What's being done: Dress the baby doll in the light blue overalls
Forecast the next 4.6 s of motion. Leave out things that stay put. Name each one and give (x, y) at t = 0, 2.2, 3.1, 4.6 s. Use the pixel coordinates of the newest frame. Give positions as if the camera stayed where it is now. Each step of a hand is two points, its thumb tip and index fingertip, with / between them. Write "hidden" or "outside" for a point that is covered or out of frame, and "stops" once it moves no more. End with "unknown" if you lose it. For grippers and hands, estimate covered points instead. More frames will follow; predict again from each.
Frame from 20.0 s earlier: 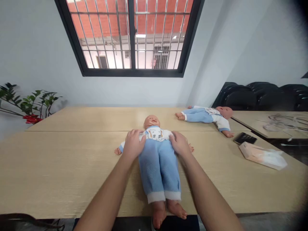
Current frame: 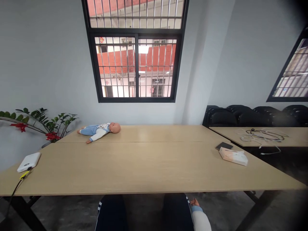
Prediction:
baby doll in white onesie: hidden (150, 155) (149, 146) (149, 146)
light blue overalls: hidden (142, 200) (126, 194) (159, 181)

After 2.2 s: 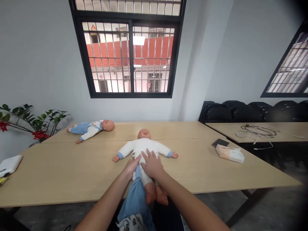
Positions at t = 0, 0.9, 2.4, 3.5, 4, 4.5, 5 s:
baby doll in white onesie: (145, 154) (145, 144) stops
light blue overalls: (135, 205) (117, 201) (153, 189) (159, 180) (155, 175) (153, 173) (153, 175)
left hand: (142, 154)/(144, 157) (117, 157)/(114, 156) (126, 176)/(131, 176) (142, 153)/(143, 150) (143, 148)/(143, 149) (140, 143)/(141, 144) (141, 145)/(141, 144)
right hand: (142, 163)/(142, 152) (124, 228)/(125, 214) (174, 157)/(169, 152) (148, 149)/(151, 154) (145, 147)/(147, 152) (146, 147)/(145, 151) (147, 149)/(148, 150)

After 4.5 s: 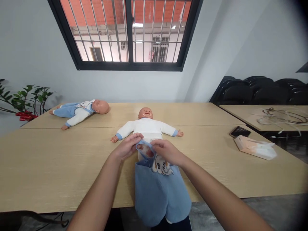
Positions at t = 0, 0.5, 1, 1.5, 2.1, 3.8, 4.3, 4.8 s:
light blue overalls: (161, 186) (159, 187) (158, 187) (157, 186) (156, 187) (153, 187) (147, 186) (147, 186)
left hand: (141, 138)/(143, 138) (143, 141)/(143, 137) (142, 144)/(142, 138) (145, 146)/(146, 140) (143, 145)/(145, 142) (131, 147)/(133, 147) (131, 146)/(133, 146) (129, 148)/(132, 146)
right hand: (150, 147)/(149, 151) (152, 146)/(154, 148) (156, 142)/(155, 141) (157, 145)/(156, 141) (158, 144)/(157, 140) (144, 135)/(147, 139) (148, 128)/(147, 131) (142, 135)/(145, 139)

